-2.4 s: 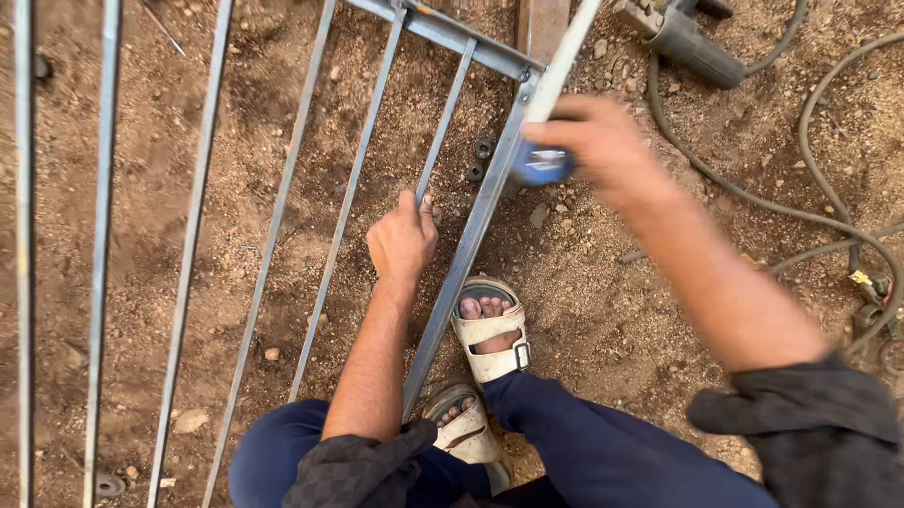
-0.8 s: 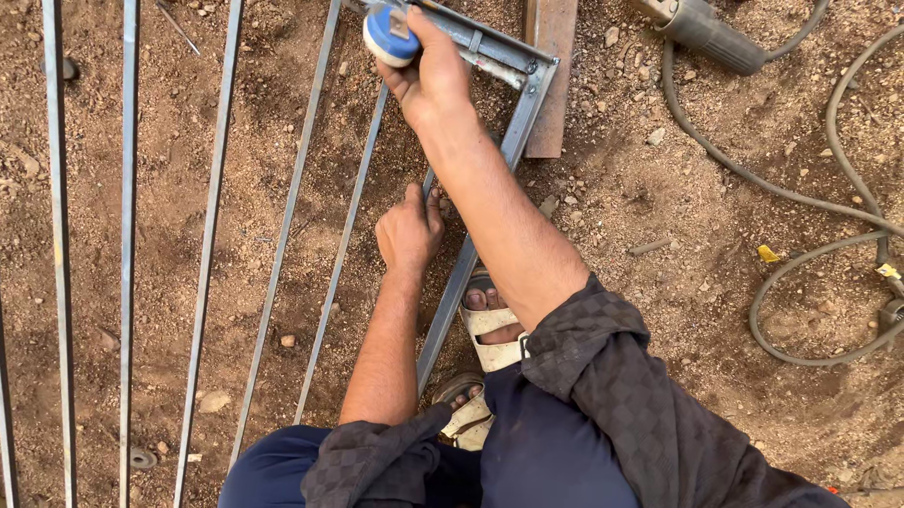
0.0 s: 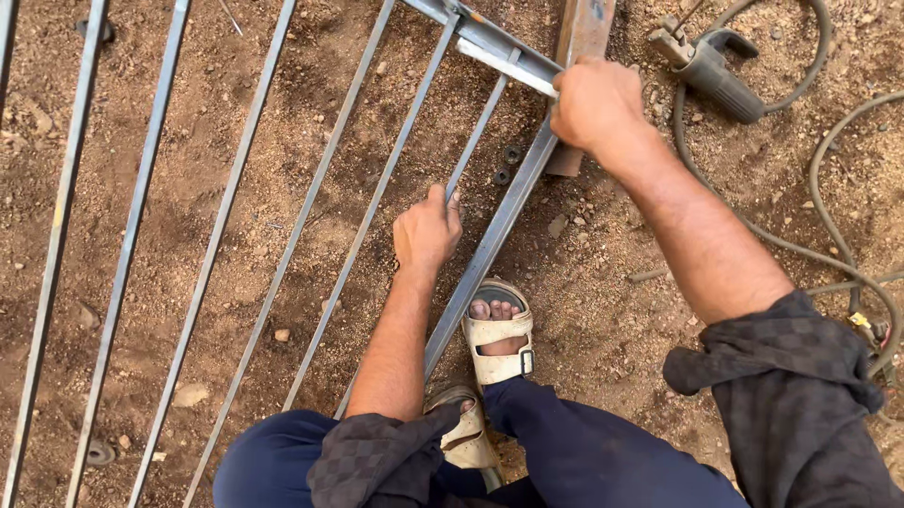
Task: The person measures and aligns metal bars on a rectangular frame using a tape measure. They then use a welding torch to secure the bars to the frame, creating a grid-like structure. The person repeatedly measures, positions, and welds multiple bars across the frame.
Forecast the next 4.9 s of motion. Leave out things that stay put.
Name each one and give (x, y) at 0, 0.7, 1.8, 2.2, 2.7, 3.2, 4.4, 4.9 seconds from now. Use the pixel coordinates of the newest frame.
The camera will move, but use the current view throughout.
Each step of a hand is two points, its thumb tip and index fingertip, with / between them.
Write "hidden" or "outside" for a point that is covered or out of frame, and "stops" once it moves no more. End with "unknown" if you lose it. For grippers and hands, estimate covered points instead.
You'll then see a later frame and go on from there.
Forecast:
blue and white tape measure: (554, 90) (545, 96) (545, 96) (545, 96) (542, 96) (544, 95) (605, 294) (605, 294)
welding electrode holder with cable: (709, 73) (709, 73) (709, 73) (709, 73) (709, 73) (709, 73) (630, 184) hidden
thin square metal bar: (429, 230) (430, 235) (430, 235) (428, 235) (430, 236) (430, 234) (428, 229) (717, 263)
left hand: (457, 194)/(441, 203) (458, 194)/(442, 210) (456, 195)/(441, 210) (456, 195)/(440, 211) (457, 195)/(442, 212) (457, 194)/(442, 209) (454, 193)/(441, 202) (754, 283)/(751, 279)
right hand: (565, 114)/(557, 93) (556, 120)/(552, 98) (559, 116)/(551, 96) (560, 119)/(552, 98) (560, 119)/(564, 103) (561, 117)/(559, 103) (636, 203)/(651, 175) (826, 350)/(858, 335)

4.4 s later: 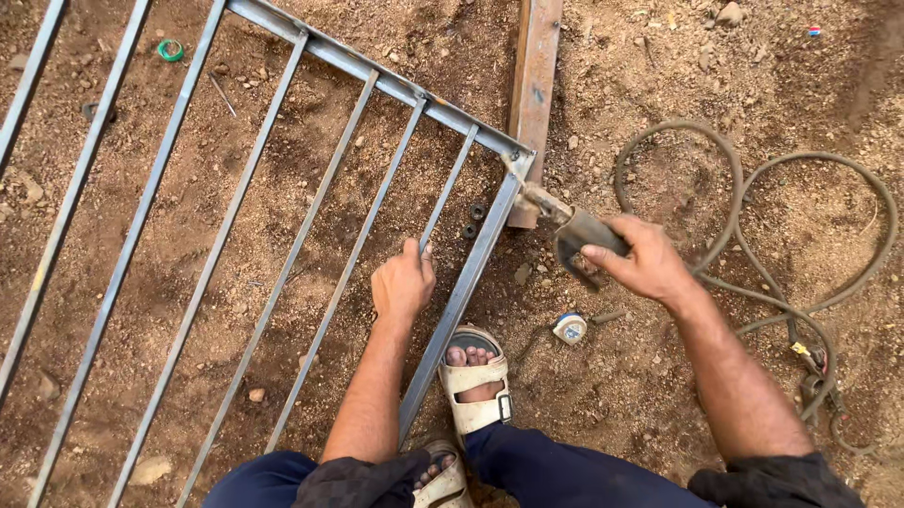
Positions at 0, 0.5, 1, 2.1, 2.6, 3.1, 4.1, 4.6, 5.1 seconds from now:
welding electrode holder with cable: (582, 233) hidden hidden (573, 222) (569, 219) (570, 228) (540, 125) stops
thin square metal bar: (405, 282) (666, 299) (715, 330) (415, 280) (412, 281) (412, 283) (412, 282) (411, 283) (411, 273)
left hand: (428, 248)/(416, 257) (699, 314)/(697, 311) (741, 357)/(741, 349) (434, 249)/(422, 254) stops
right hand: (588, 247)/(598, 225) (762, 362)/(784, 347) (817, 405)/(829, 389) (576, 234)/(585, 210) (573, 238)/(581, 214) (573, 247)/(583, 222) (525, 124)/(543, 122) (515, 125)/(547, 120) (515, 127)/(538, 123)

